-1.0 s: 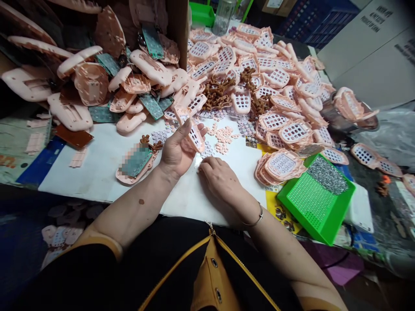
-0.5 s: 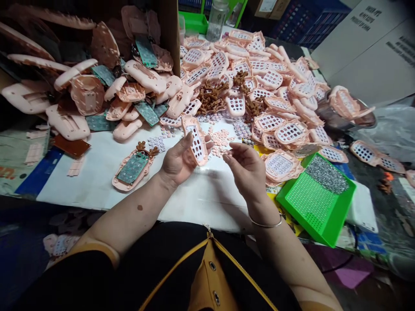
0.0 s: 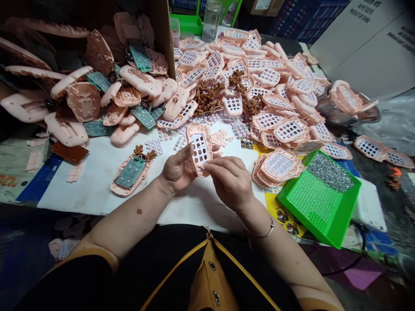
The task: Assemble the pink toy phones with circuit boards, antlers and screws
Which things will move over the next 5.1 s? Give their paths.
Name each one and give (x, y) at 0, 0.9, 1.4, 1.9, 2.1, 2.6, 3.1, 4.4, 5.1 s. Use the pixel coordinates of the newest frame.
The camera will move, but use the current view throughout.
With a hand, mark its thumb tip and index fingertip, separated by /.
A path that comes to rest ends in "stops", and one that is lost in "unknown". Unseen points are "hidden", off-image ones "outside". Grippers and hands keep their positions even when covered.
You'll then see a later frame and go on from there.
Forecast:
pink toy phone front shell: (200, 149) (179, 135) (182, 137) (193, 142) (205, 153) (196, 146) (205, 153) (264, 157) (265, 158)
lilac keypad button sheet: hidden hidden (215, 144) (217, 156) (223, 167) (220, 141) (205, 150) hidden hidden
left hand: (195, 143)/(211, 140) (169, 122)/(180, 121) (173, 125)/(186, 127) (190, 137)/(199, 133) (200, 155)/(216, 149) (193, 143)/(206, 137) (199, 156)/(217, 152) (198, 138)/(204, 144) (257, 158)/(237, 150)
right hand: (212, 168)/(203, 168) (200, 164)/(198, 158) (222, 149)/(222, 148) (227, 152)/(227, 149) (222, 153)/(221, 149) (230, 151)/(227, 149) (214, 168)/(205, 162) (243, 125)/(246, 130) (307, 184)/(309, 173)

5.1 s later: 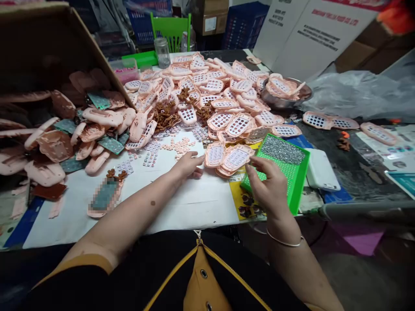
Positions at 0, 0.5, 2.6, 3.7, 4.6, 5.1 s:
pink toy phone front shell: (215, 155) (226, 148) (167, 156) (158, 157) (163, 160) (159, 158)
left hand: (209, 157)/(199, 154) (220, 154)/(216, 147) (154, 144)/(176, 148) (149, 147)/(172, 148) (153, 150)/(177, 150) (150, 153)/(173, 149)
right hand: (249, 167)/(250, 158) (259, 175)/(256, 167) (218, 145)/(212, 145) (204, 148)/(206, 144) (173, 168)/(172, 168) (171, 188)/(167, 175)

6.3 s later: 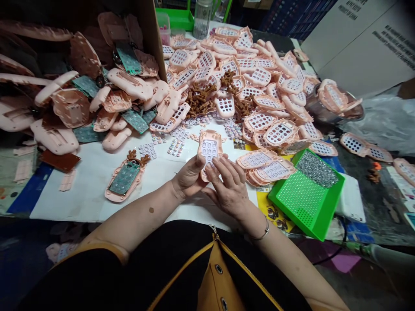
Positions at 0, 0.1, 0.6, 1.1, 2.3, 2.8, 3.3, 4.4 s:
pink toy phone front shell: (209, 153) (207, 153) (207, 154) (212, 154) (246, 158) (259, 161) (258, 164) (270, 166)
left hand: (204, 154)/(224, 155) (204, 154)/(223, 150) (197, 156)/(220, 148) (215, 144)/(222, 147) (263, 155)/(256, 151) (281, 154)/(275, 150) (292, 162)/(283, 159) (300, 159)/(289, 152)
right hand: (203, 187)/(205, 167) (203, 188)/(204, 168) (208, 188)/(209, 171) (265, 181)/(269, 171) (272, 181)/(285, 170) (272, 181)/(293, 166) (260, 183)/(286, 164) (297, 181)/(313, 166)

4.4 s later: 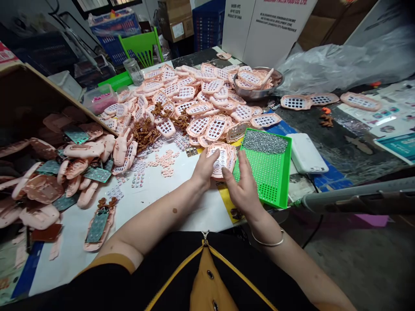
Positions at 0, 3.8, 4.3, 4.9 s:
left hand: (223, 150)/(220, 146) (166, 148)/(169, 133) (168, 152)/(171, 136) (169, 151)/(173, 139)
right hand: (224, 170)/(239, 149) (228, 136)/(231, 131) (226, 102)/(231, 100) (180, 101)/(190, 111)

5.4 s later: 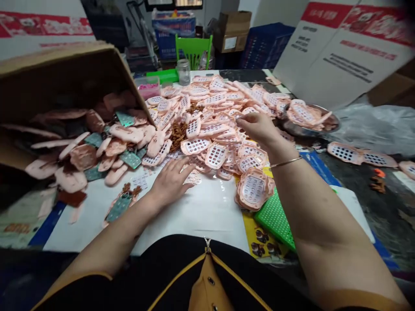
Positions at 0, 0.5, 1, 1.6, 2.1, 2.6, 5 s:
pink toy phone front shell: hidden hidden (193, 176) (172, 195) (168, 186) (167, 188) (163, 187)
left hand: (190, 183)/(194, 166) (189, 200)/(192, 185) (174, 187)/(182, 176) (163, 179)/(182, 177) (155, 172)/(169, 171) stops
right hand: (236, 122)/(235, 127) (213, 160)/(209, 153) (205, 187)/(208, 174) (179, 218)/(169, 213) (192, 181)/(197, 183) (197, 182)/(194, 179) unknown

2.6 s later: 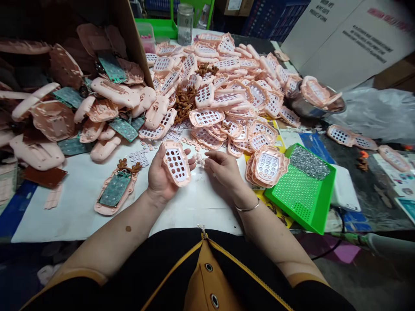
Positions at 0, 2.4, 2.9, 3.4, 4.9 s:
metal bowl of pink shells: (318, 98) hidden (313, 119) (325, 119) hidden

